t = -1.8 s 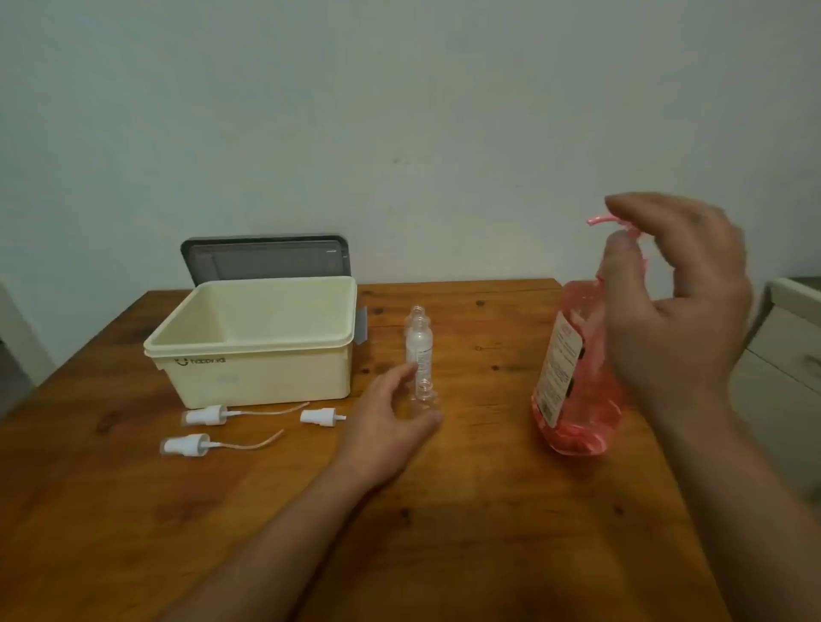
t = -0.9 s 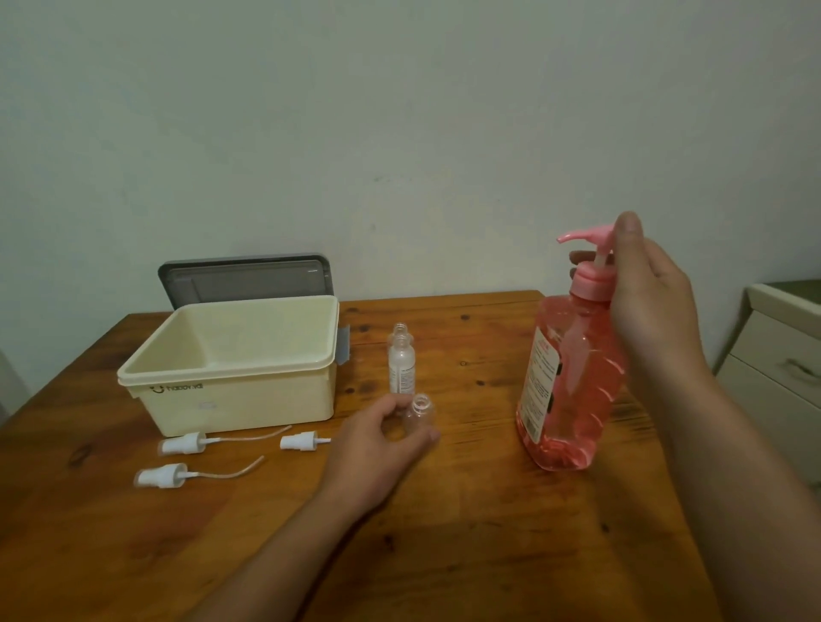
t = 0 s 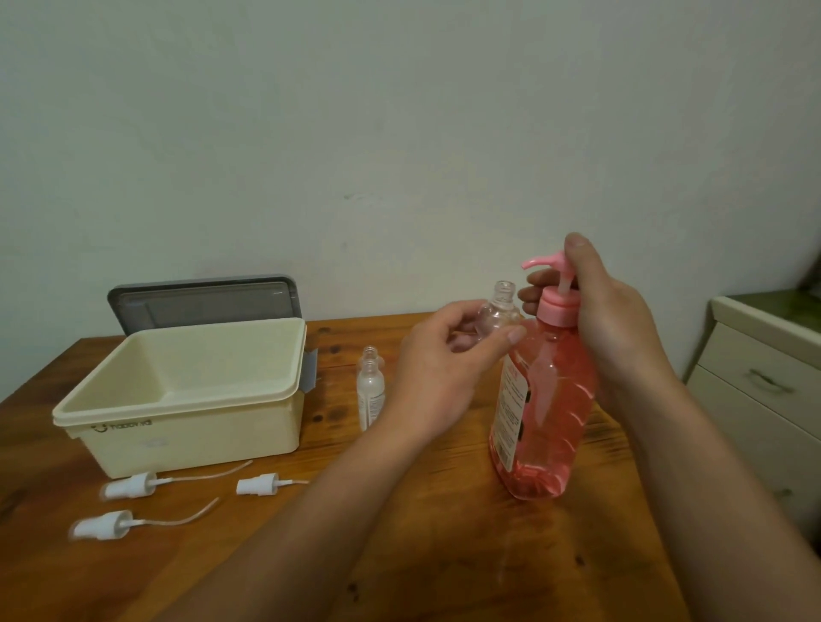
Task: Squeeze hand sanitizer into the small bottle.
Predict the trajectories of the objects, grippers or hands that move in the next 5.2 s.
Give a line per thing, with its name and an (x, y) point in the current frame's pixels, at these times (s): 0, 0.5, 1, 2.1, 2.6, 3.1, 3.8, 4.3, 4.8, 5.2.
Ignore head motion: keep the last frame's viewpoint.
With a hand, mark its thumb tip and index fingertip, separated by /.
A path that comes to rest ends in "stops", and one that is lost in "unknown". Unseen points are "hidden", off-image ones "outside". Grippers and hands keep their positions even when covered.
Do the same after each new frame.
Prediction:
small clear rounded bottle: (496, 319) (513, 299) (511, 304) (513, 303) (512, 303) (514, 303) (513, 305) (511, 302) stops
left hand: (519, 330)/(494, 304) (537, 308)/(515, 286) (535, 315)/(513, 293) (538, 324)/(521, 292) (538, 323)/(517, 289) (539, 323)/(517, 292) (534, 329)/(515, 297) (530, 326)/(508, 290) stops
right hand: (566, 235)/(518, 277) (563, 235)/(521, 281) (553, 250)/(515, 285) stops

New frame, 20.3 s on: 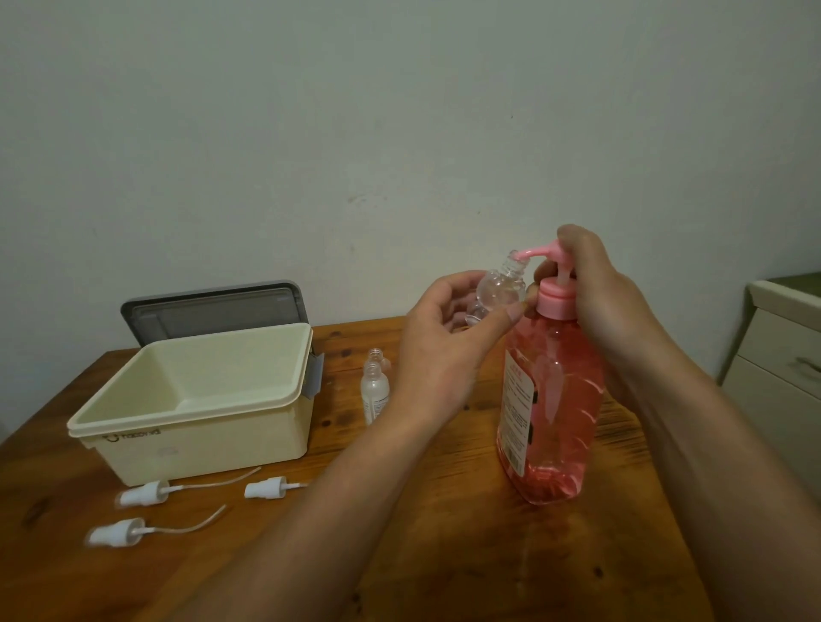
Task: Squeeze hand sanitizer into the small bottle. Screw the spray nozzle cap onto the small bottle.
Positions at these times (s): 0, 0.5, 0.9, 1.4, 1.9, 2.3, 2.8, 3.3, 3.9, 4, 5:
small clear rounded bottle: (496, 291) (471, 300) (443, 310) (394, 347) (344, 390) (299, 429) (294, 468) (321, 469) (326, 468) (327, 468) (345, 463)
white spray nozzle cap with tube: (267, 487) (267, 487) (267, 487) (267, 487) (267, 487) (267, 487) (267, 487) (267, 487) (268, 488) (268, 487) (233, 437)
left hand: (525, 306)/(494, 272) (492, 315)/(462, 282) (462, 328)/(435, 291) (412, 364)/(385, 323) (362, 406)/(340, 365) (313, 445)/(302, 406) (303, 489)/(295, 448) (239, 482)/(253, 445) (284, 486)/(284, 455) (285, 485)/(284, 456) (247, 446)/(228, 421)
right hand: (561, 227)/(515, 280) (564, 207)/(507, 266) (574, 210)/(547, 241) (561, 209)/(563, 199) (407, 304)/(408, 275) (304, 427)/(321, 393) (277, 481)/(282, 446) (306, 477)/(312, 446) (312, 477)/(319, 445) (313, 478)/(322, 443) (330, 472)/(341, 436)

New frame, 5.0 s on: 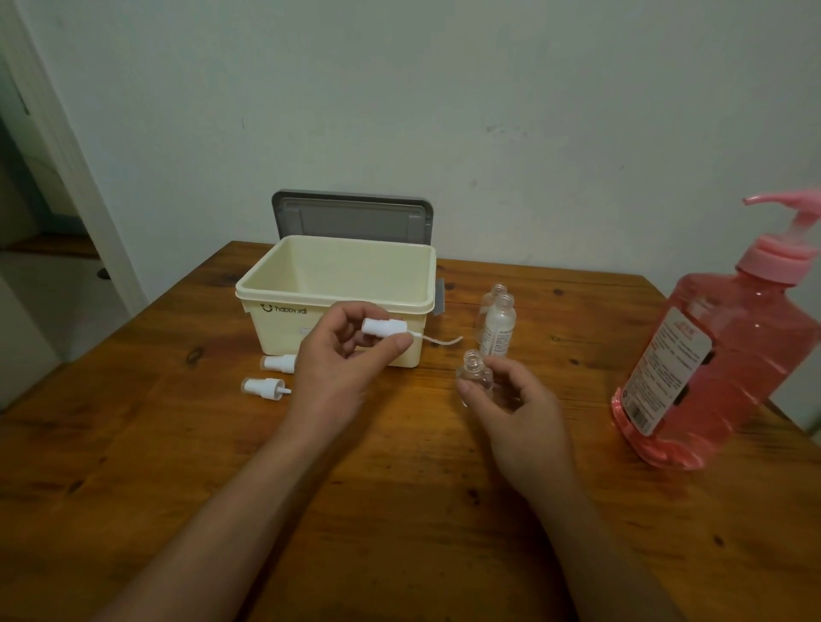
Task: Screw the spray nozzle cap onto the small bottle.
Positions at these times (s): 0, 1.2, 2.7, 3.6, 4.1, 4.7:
small clear rounded bottle: (473, 378) (458, 388) (451, 395) stops
white spray nozzle cap with tube: (384, 328) (452, 347) (451, 343) (450, 343) (447, 348) (455, 344)
left hand: (405, 337)/(388, 311) (459, 360)/(468, 329) (457, 355)/(456, 327) (456, 356)/(459, 332) (463, 359)/(464, 336) (471, 360)/(465, 329)
right hand: (460, 383)/(470, 355) (442, 394)/(448, 368) (438, 396)/(441, 372) (437, 398)/(435, 376) (437, 399)/(436, 377) (442, 394)/(442, 372)

